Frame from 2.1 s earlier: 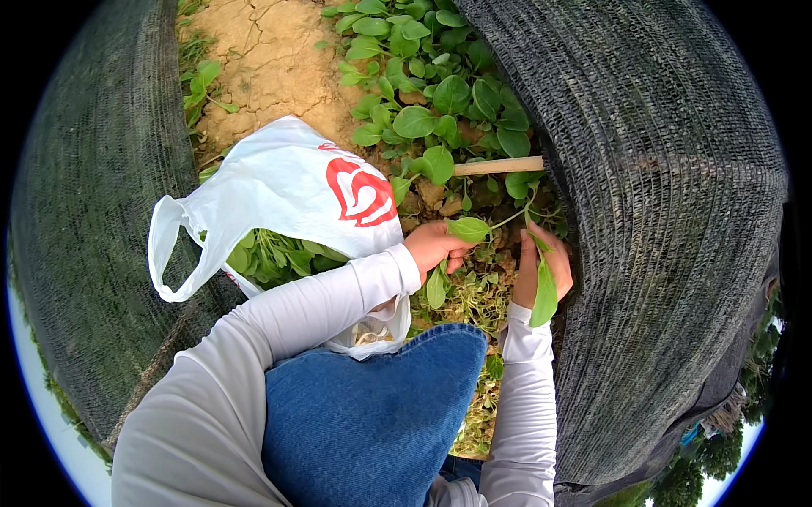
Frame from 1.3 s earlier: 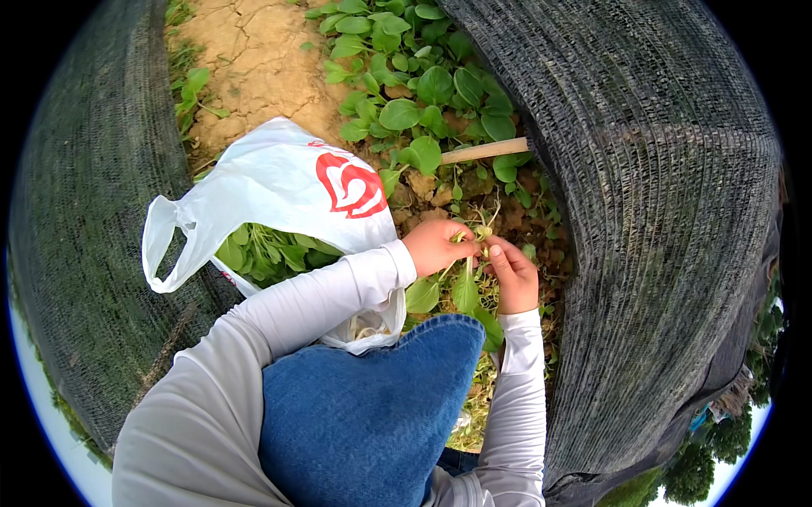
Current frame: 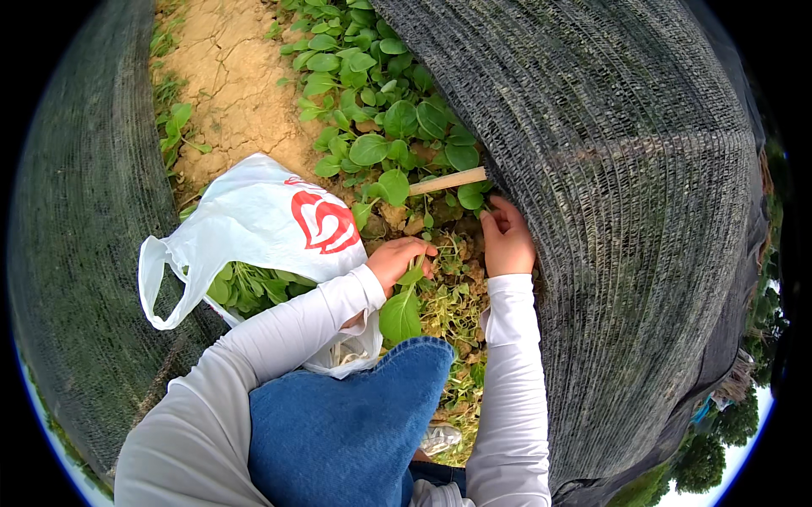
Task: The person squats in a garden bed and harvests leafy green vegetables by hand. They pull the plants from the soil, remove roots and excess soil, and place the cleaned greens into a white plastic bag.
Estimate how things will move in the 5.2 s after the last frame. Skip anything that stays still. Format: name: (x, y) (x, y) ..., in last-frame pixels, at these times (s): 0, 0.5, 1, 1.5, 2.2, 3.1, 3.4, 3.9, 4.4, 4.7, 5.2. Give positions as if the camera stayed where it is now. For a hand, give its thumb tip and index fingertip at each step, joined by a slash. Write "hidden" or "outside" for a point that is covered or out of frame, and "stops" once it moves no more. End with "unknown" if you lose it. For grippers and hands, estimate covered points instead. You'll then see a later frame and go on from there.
left hand: (426, 245)/(434, 254) (433, 249)/(439, 251) (453, 264)/(461, 271) (454, 279)/(456, 284) (427, 257)/(429, 262) (436, 255)/(435, 253) (444, 260)/(443, 258) unknown
right hand: (482, 215)/(491, 203) (488, 229)/(493, 222) (455, 296)/(457, 281) (468, 273)/(457, 270) (462, 275)/(465, 270) (452, 164)/(472, 143) (449, 146)/(452, 145) (491, 172)/(489, 162) (462, 198)/(477, 181) (481, 189)/(480, 185) (438, 297)/(448, 273)

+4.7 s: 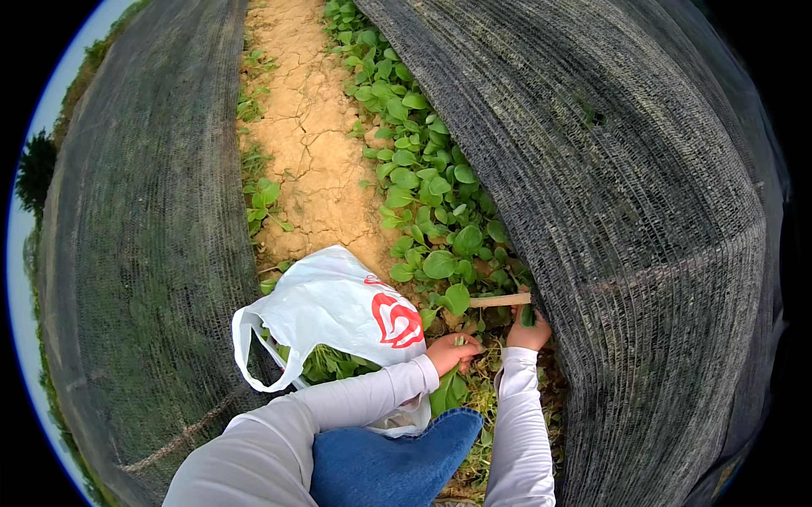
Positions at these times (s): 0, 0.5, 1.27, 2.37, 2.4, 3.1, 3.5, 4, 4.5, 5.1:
white plastic bag with red logo: (335, 319) (335, 319) (335, 319) (335, 319) (335, 319) (341, 335) (358, 339) (371, 354) stops
bunch of leafy greens: (450, 384) (454, 391) (461, 401) (427, 366) (412, 369) (318, 345) (328, 359) (349, 367) stops
left hand: (479, 348)/(479, 348) (484, 356)/(492, 360) (479, 372)/(478, 373) (432, 294)/(442, 292) (422, 298)/(429, 292) (319, 283)/(312, 271) (345, 304)/(334, 275) (348, 343)/(336, 313) (465, 253)/(465, 248) (464, 255)/(462, 249)
right hand: (525, 298)/(524, 294) (480, 389)/(490, 370) (491, 381)/(490, 382) (460, 453)/(461, 449) (463, 451)/(464, 446) (469, 443)/(469, 430) (474, 400)/(476, 386) (482, 356)/(484, 342) (483, 374)/(484, 363) (483, 376)/(483, 366)

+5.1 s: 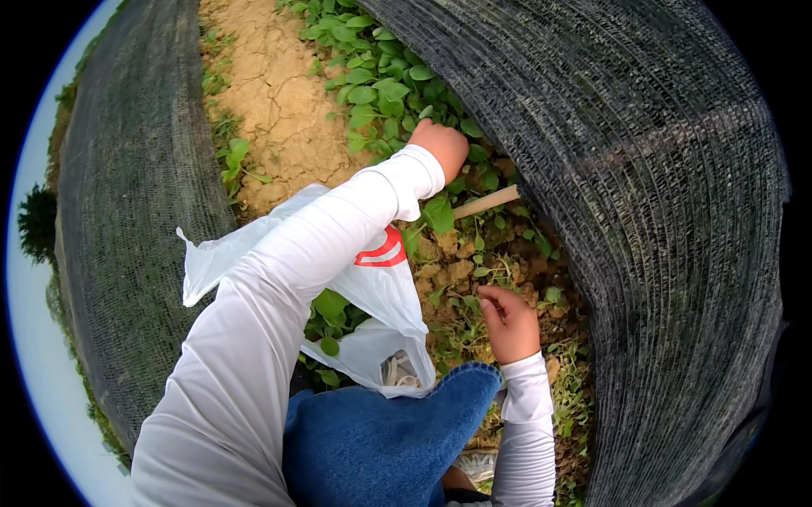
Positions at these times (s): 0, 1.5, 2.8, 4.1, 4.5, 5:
bunch of leafy greens: hidden (449, 149) hidden (412, 274) (449, 313) (452, 310)
left hand: (449, 166)/(445, 161) (460, 170)/(448, 154) (435, 186)/(441, 174) (466, 261)/(458, 266) (488, 285)/(491, 304) (496, 281)/(488, 302)
right hand: (487, 303)/(487, 290) (492, 304)/(497, 289) (491, 293)/(492, 283) (493, 282)/(483, 272) (515, 286)/(503, 282) (521, 290)/(507, 284)

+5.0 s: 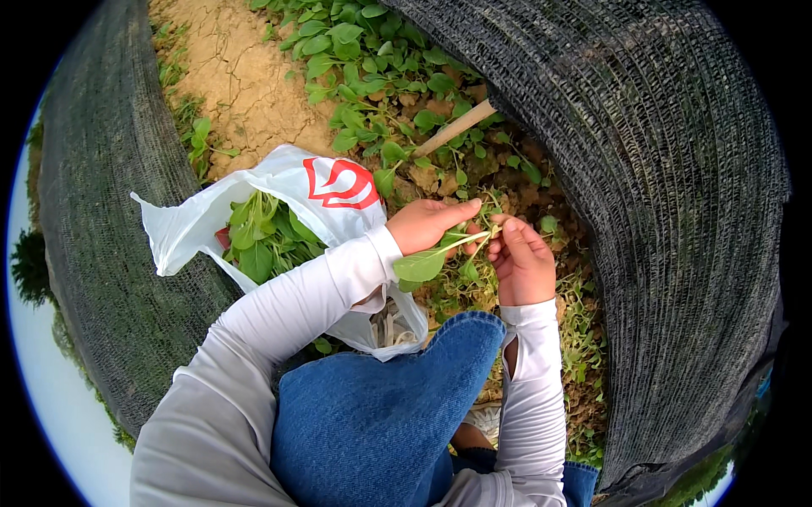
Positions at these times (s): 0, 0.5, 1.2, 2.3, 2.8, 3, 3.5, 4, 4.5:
bunch of leafy greens: (438, 251) (438, 267) (410, 240) hidden (381, 225) (420, 258) (426, 244) (395, 187) (395, 193)
left hand: (483, 214)/(477, 239) (479, 244)/(474, 252) (441, 208)/(443, 213) (391, 149)/(378, 147) (415, 215)/(404, 224) (453, 259)/(443, 264) (462, 244)/(456, 241) (426, 172)/(421, 168) (385, 121)/(371, 110)
right hand: (512, 222)/(496, 217) (503, 226)/(492, 218) (526, 239)/(523, 225) (483, 251)/(484, 234) (471, 233)/(463, 219) (491, 232)/(484, 222) (477, 236)/(478, 231) (482, 251)/(490, 237) (477, 255)/(476, 238)

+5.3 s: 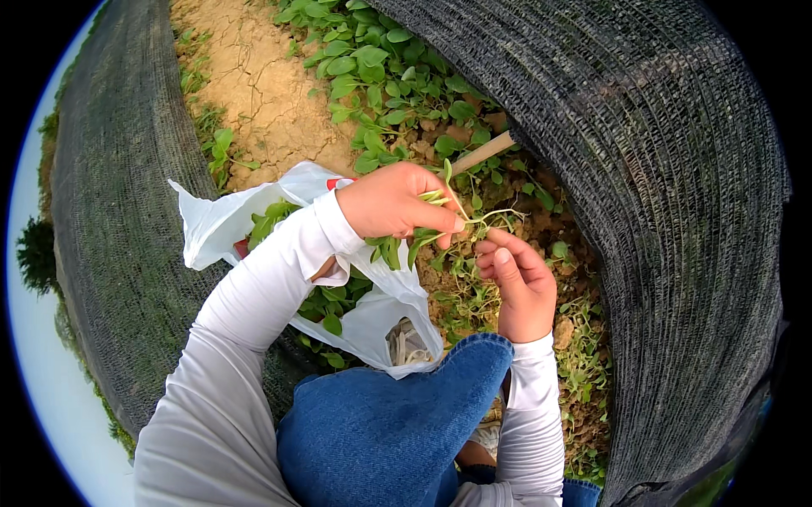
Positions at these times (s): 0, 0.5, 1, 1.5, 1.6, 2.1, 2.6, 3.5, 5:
bunch of leafy greens: (419, 228) (456, 235) (455, 208) (435, 174) (431, 167) (408, 131) (454, 257) (440, 134) (468, 278)
left hand: (460, 225)/(454, 230) (471, 254)/(463, 252) (458, 222)/(449, 208) (392, 133)/(390, 126) (394, 135)/(390, 131) (431, 149)/(426, 142) (479, 263)/(471, 269) (458, 150)/(446, 137) (503, 244)/(505, 249)
right hand: (497, 252)/(490, 236) (493, 257)/(492, 249) (513, 261)/(513, 255) (480, 286)/(487, 261) (481, 285)/(487, 262) (488, 263)/(488, 247) (496, 263)/(498, 254) (498, 242)/(495, 230) (527, 234)/(533, 232)

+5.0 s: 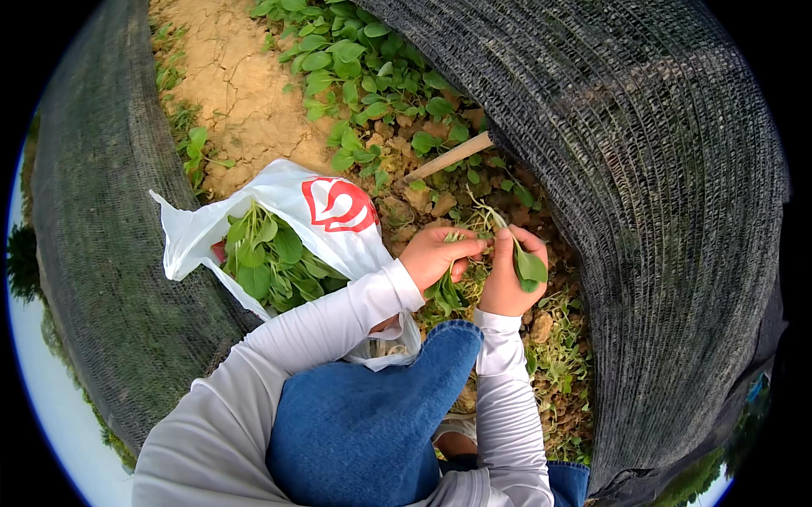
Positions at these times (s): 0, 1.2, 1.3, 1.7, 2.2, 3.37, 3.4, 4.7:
bunch of leafy greens: (447, 276) (420, 325) (427, 323) (435, 303) (396, 321) (354, 312) (354, 312) (418, 292)
left hand: (481, 243)/(484, 247) (440, 304)/(429, 299) (447, 303)/(436, 298) (451, 287)/(442, 278) (386, 272)/(402, 283) (358, 271)/(354, 275) (357, 271)/(354, 275) (418, 240)/(435, 247)
right hand: (505, 233)/(512, 230) (445, 288)/(447, 292) (452, 289)/(453, 291) (459, 279)/(462, 275) (484, 169)/(485, 152) (456, 139)/(457, 132) (458, 138)/(460, 131) (456, 257)/(452, 251)

